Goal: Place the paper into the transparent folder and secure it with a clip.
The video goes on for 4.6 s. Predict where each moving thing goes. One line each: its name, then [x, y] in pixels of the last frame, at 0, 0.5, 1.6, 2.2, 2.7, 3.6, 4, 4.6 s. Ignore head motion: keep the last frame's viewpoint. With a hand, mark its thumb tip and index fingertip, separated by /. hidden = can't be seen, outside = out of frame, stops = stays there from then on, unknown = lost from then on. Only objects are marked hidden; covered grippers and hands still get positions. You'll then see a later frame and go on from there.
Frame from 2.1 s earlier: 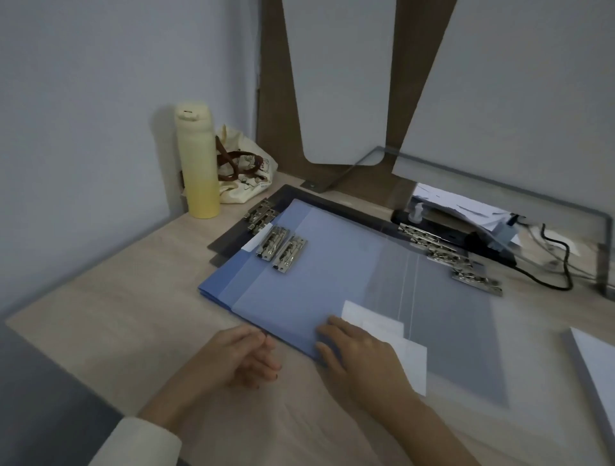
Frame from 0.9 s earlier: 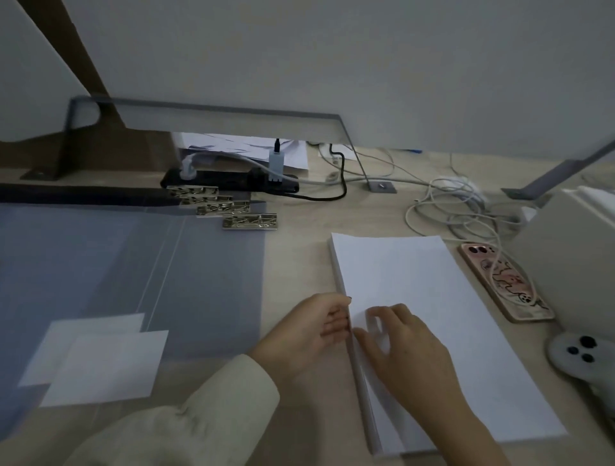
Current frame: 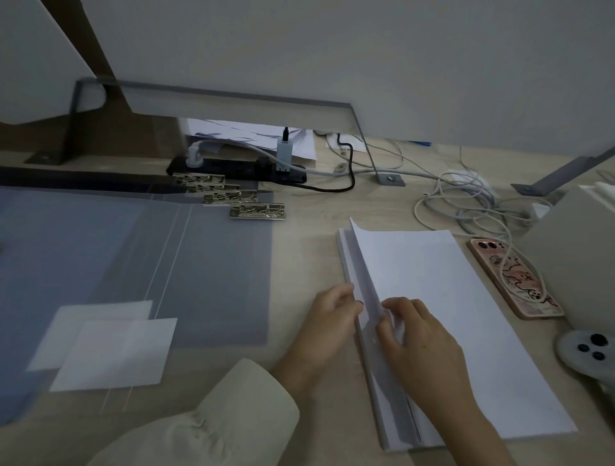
white paper sheets: [452, 327] [450, 321] [214, 324] [211, 304] [218, 300] [243, 312] [229, 287] [240, 299]
left hand: [357, 297]/[365, 281] [379, 297]/[385, 295] [169, 286]/[177, 252] [175, 301]/[191, 281] [182, 304]/[198, 288] [176, 285]/[180, 271] [161, 279]/[161, 285] [178, 284]/[172, 286]
right hand: [378, 310]/[381, 295] [409, 306]/[400, 290] [295, 282]/[301, 261] [232, 220]/[234, 201] [238, 215]/[236, 201] [304, 228]/[304, 214] [301, 241]/[304, 241] [314, 254]/[314, 267]

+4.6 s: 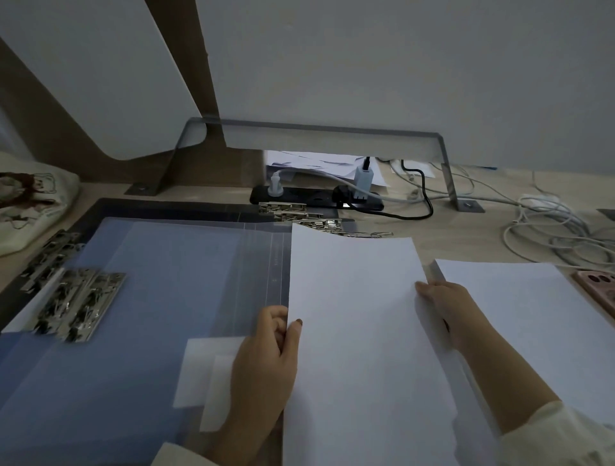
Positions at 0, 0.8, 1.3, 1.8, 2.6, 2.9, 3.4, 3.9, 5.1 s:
left hand: [301, 318]/[298, 321] [329, 355]/[300, 326] [325, 348]/[297, 323] [326, 349]/[297, 319] [324, 346]/[298, 320] [324, 345]/[298, 321] [324, 345]/[297, 318] [325, 343]/[302, 326] [511, 377]/[494, 349]
right hand: [416, 286]/[419, 301] [417, 279]/[422, 291] [415, 278]/[418, 291] [408, 273]/[403, 268] [343, 223]/[335, 214] [321, 236]/[328, 212] [320, 243]/[322, 224] [383, 266]/[377, 248] [476, 335]/[492, 319]

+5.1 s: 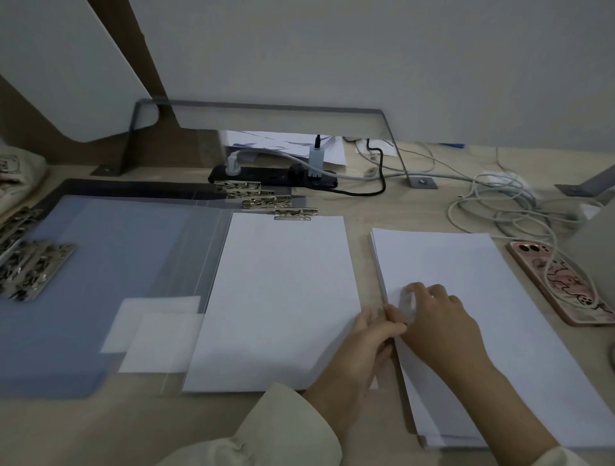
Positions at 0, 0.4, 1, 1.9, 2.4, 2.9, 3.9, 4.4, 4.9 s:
transparent clip folder: [192, 290] [192, 290] [192, 290] [192, 290] [192, 290] [192, 290] [192, 290] [38, 344] [34, 344]
white paper sheets: [476, 322] [473, 321] [473, 323] [433, 297] [257, 279] [132, 181] [136, 279] [144, 289] [151, 285]
left hand: [402, 328]/[397, 306] [397, 337]/[394, 307] [396, 343]/[398, 310] [387, 303]/[393, 280] [191, 283]/[194, 261] [59, 268]/[44, 245] [6, 282]/[9, 292] [13, 281]/[33, 285] [14, 245]/[48, 268]
right hand: [383, 294]/[406, 282] [395, 287]/[409, 280] [393, 289]/[408, 277] [459, 279]/[473, 257] [321, 267]/[305, 252] [210, 232]/[202, 203] [188, 269]/[179, 266] [191, 277]/[185, 275] [198, 276]/[191, 275]

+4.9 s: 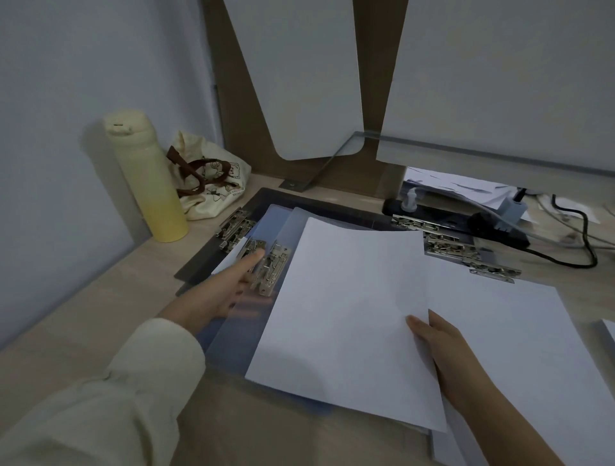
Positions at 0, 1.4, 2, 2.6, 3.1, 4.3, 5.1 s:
transparent clip folder: [242, 331] [421, 300] [418, 299] [416, 298] [418, 297] [563, 341] [515, 319]
white paper sheets: [356, 312] [340, 307] [339, 309] [338, 312] [338, 312] [590, 324] [539, 325]
left hand: [271, 250]/[266, 269] [273, 250]/[287, 237] [272, 250]/[280, 252] [268, 261]/[277, 280] [266, 285]/[268, 277] [513, 341]/[510, 314] [479, 398]/[454, 346]
right hand: [409, 318]/[395, 313] [388, 312]/[378, 307] [387, 315]/[377, 314] [387, 314]/[377, 310] [387, 315]/[378, 310] outside outside

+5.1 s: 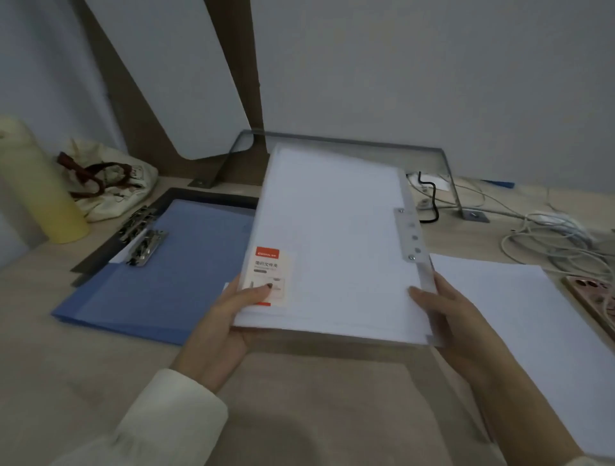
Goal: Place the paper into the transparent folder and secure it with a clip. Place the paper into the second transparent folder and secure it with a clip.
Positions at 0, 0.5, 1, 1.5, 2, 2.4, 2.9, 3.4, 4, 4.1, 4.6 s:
transparent clip folder: [338, 250] [163, 275] [4, 309] [2, 276] [149, 258] [188, 274] [170, 280] [189, 270] stops
transparent clip folder: [231, 259] [231, 259] [219, 286] [228, 265] [253, 254] [251, 251] [262, 258] [270, 271] stops
white paper sheets: [338, 245] [160, 271] outside outside [145, 254] [182, 270] [167, 275] [188, 264] stops
left hand: [277, 288]/[285, 270] [97, 332]/[80, 293] outside outside [84, 299]/[77, 269] [128, 296]/[131, 276] [127, 297]/[125, 296] [154, 323]/[171, 327] [463, 309]/[460, 300] [468, 312]/[471, 308] [464, 305]/[467, 307]
right hand: [407, 290]/[399, 260] [243, 286]/[227, 267] [211, 331]/[235, 287] [238, 308]/[241, 264] [244, 311]/[255, 261] [237, 307]/[241, 261] [235, 327]/[238, 282] [235, 331]/[245, 329] [488, 310]/[477, 298] [488, 314]/[480, 302] [456, 318]/[476, 305]

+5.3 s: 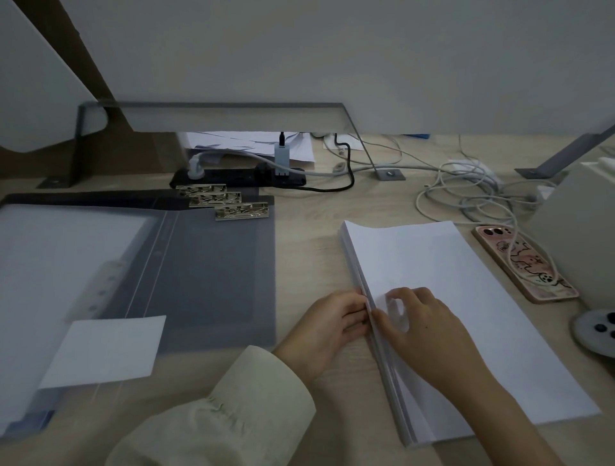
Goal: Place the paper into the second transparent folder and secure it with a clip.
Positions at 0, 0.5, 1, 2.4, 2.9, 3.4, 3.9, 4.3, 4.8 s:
white paper sheets: [452, 315] [458, 316] [349, 289] [214, 299] [214, 298] [241, 310] [227, 297] [241, 302] [240, 298]
left hand: [366, 302]/[384, 295] [403, 288]/[404, 296] [278, 266]/[294, 250] [164, 304]/[183, 291] [168, 307]/[189, 291] [166, 286]/[166, 269] [157, 278]/[158, 277] [165, 284]/[159, 266] [167, 288]/[166, 277]
right hand: [371, 303]/[383, 281] [401, 294]/[390, 291] [410, 255]/[414, 232] [214, 213]/[217, 198] [235, 188]/[239, 188] [298, 228]/[297, 217] [288, 238]/[296, 248] [299, 243]/[299, 253] [293, 239]/[293, 242]

